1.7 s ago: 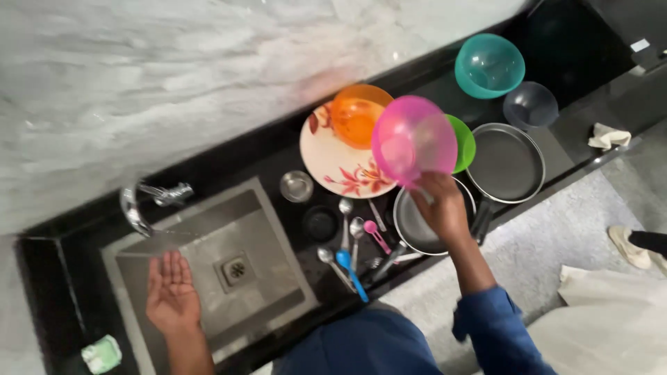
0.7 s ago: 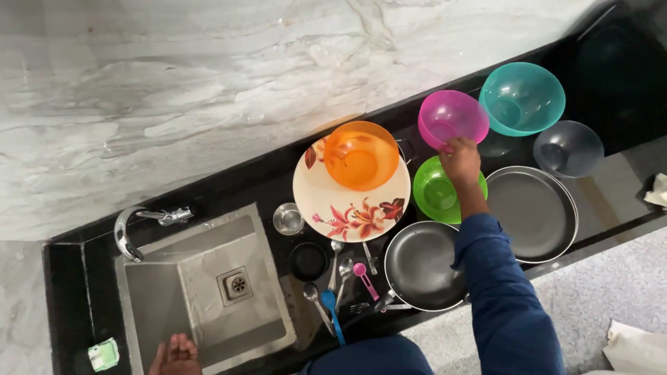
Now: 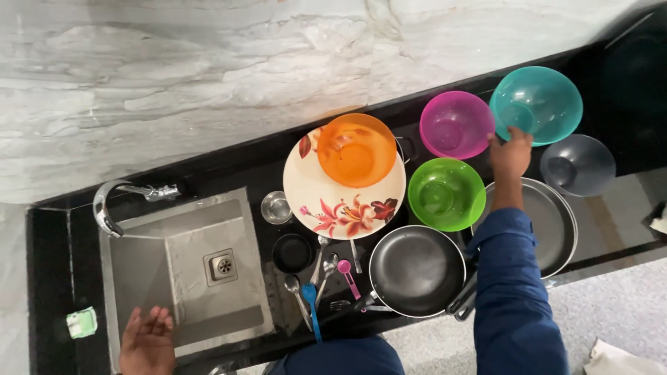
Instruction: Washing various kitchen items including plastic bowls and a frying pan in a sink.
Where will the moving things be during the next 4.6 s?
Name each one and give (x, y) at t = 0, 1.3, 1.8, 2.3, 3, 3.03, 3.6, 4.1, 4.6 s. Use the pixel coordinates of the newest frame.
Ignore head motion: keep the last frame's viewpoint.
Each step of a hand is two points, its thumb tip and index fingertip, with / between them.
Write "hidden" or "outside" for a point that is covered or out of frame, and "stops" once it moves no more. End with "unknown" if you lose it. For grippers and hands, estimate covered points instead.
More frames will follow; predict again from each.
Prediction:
teal plastic bowl: (536, 105) (335, 232) (172, 315) (179, 266) (178, 258) (178, 260) (171, 243) (168, 244) (193, 292)
left hand: (134, 321)/(139, 312) (206, 306)/(219, 288) (150, 357)/(150, 333) (139, 320)/(132, 301) (143, 310)/(130, 290) (143, 310)/(129, 290) (132, 295)/(121, 277) (123, 295)/(100, 275) (141, 321)/(131, 299)
right hand: (489, 136)/(510, 128) (354, 302)/(354, 297) outside outside/(161, 371) (221, 366)/(220, 334) (223, 364)/(222, 332) (199, 361)/(202, 339) (138, 364)/(135, 355) (142, 359)/(145, 312)

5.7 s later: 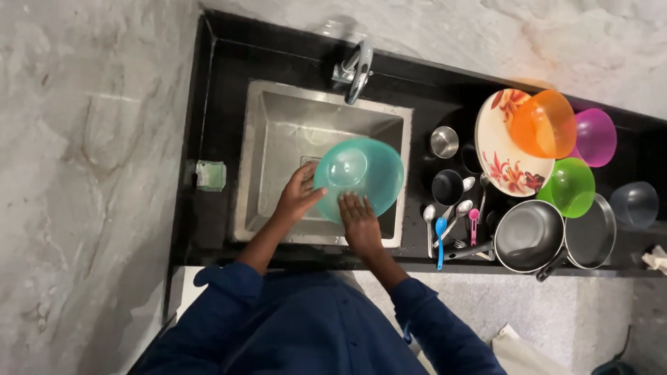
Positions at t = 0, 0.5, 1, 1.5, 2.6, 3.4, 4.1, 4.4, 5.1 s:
teal plastic bowl: (359, 180) (350, 182) (349, 176) (346, 179) (343, 179) (363, 178) (344, 178) (353, 198) (351, 200)
left hand: (324, 191)/(315, 164) (326, 203)/(310, 169) (328, 203)/(301, 152) (330, 208)/(310, 153) (321, 198)/(308, 165) (331, 195)/(324, 168) (309, 181)/(305, 172) (308, 198)/(325, 199) (334, 221)/(298, 187)
right hand: (348, 216)/(341, 196) (351, 217)/(341, 197) (353, 210)/(341, 184) (348, 219)/(346, 190) (328, 227)/(322, 204) (358, 218)/(348, 194) (351, 230)/(353, 202) (373, 246)/(407, 191) (403, 216)/(393, 195)

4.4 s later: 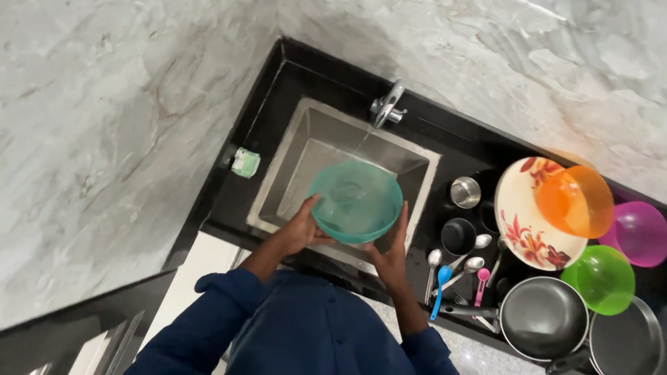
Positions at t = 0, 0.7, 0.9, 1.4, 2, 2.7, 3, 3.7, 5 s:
teal plastic bowl: (355, 202) (354, 205) (350, 204) (344, 189) (352, 161) (349, 147) (354, 143) (354, 130) (358, 126)
left hand: (316, 194)/(333, 204) (332, 215)/(309, 183) (314, 190)/(313, 192) (322, 173)/(312, 163) (337, 154)/(330, 125) (346, 162)/(359, 116) (349, 159)/(336, 108) (348, 153)/(359, 98) (344, 143)/(348, 96)
right hand: (361, 243)/(405, 203) (400, 231)/(396, 214) (357, 242)/(397, 208) (360, 211)/(366, 215) (393, 176)/(377, 168) (351, 165)/(386, 138) (358, 163)/(392, 145) (349, 151)/(388, 109) (353, 150)/(386, 116)

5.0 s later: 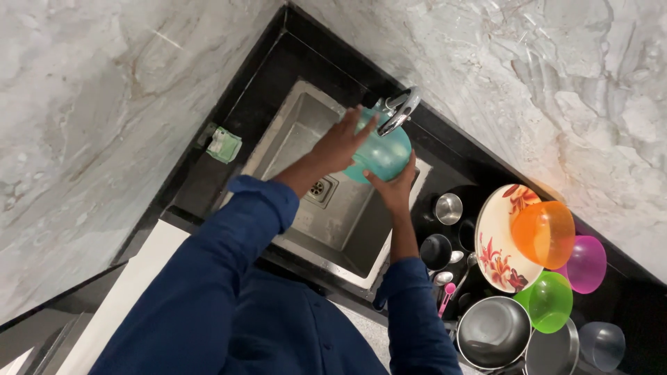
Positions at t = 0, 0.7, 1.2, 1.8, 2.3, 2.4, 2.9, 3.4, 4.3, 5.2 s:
teal plastic bowl: (375, 147) (367, 144) (361, 138) (366, 139) (371, 142) (373, 140) (370, 140) (371, 152) (364, 152) (363, 152)
left hand: (354, 159)/(375, 116) (348, 165)/(357, 102) (356, 158)/(374, 125) (347, 161)/(344, 99) (353, 161)/(375, 111) (359, 168)/(378, 117) (353, 164)/(346, 103) (360, 171)/(367, 117) (354, 152)/(334, 119) (332, 168)/(323, 126)
right hand: (365, 172)/(404, 143) (362, 177)/(410, 150) (355, 162)/(402, 139) (362, 171)/(395, 150) (367, 166)/(406, 138) (370, 164)/(408, 142) (369, 174)/(400, 159) (370, 178)/(398, 164) (390, 183)/(396, 181) (428, 174)/(410, 156)

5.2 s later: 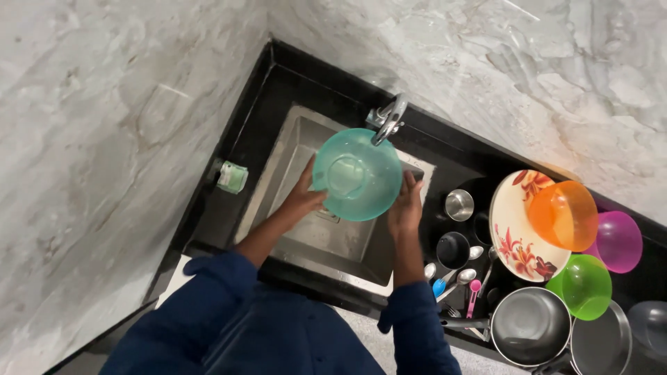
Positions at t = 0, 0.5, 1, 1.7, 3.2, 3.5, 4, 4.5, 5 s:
teal plastic bowl: (356, 174) (342, 193) (341, 201) (357, 239) (363, 252) (358, 241) (348, 224) (362, 230) (327, 222)
left hand: (327, 194)/(313, 156) (312, 208)/(299, 176) (312, 215)/(297, 183) (324, 238)/(320, 211) (331, 273)/(331, 231) (327, 245)/(324, 214) (316, 218)/(313, 215) (314, 222)/(323, 220) (293, 212)/(298, 211)
right hand: (423, 184)/(405, 169) (448, 122)/(411, 124) (457, 152)/(434, 137) (370, 278)/(375, 257) (356, 254)/(364, 237) (335, 267)/(350, 246) (342, 270)/(344, 262) (387, 267)/(374, 247) (365, 240)/(368, 237)

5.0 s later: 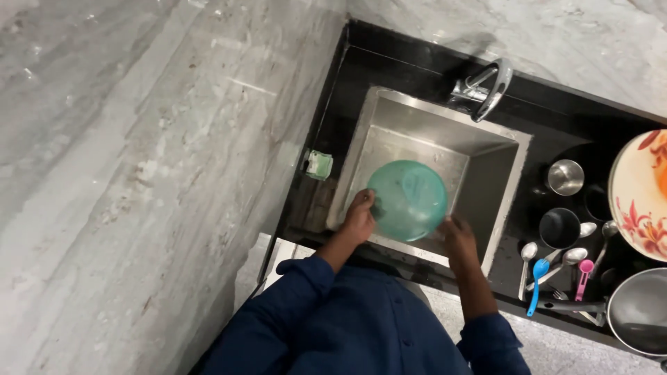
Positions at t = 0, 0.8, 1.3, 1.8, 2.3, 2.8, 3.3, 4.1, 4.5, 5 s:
teal plastic bowl: (406, 200) (396, 205) (430, 204) (461, 222) (459, 224) (467, 218) (473, 230) (506, 249) (481, 234) (519, 244)
left hand: (371, 192)/(376, 190) (352, 207)/(364, 200) (413, 196)/(408, 199) (457, 221)/(457, 211) (452, 232)/(457, 211) (462, 229)/(461, 200) (475, 226)/(473, 208) (489, 257)/(495, 244) (451, 236)/(460, 208) (498, 296)/(474, 224)
right hand: (449, 218)/(451, 214) (328, 203)/(326, 177) (530, 244)/(510, 231) (481, 226)/(498, 204) (492, 220)/(493, 194) (483, 233)/(493, 202) (498, 240)/(486, 207) (561, 238)/(537, 208) (515, 251)/(493, 238) (492, 257)/(487, 259)

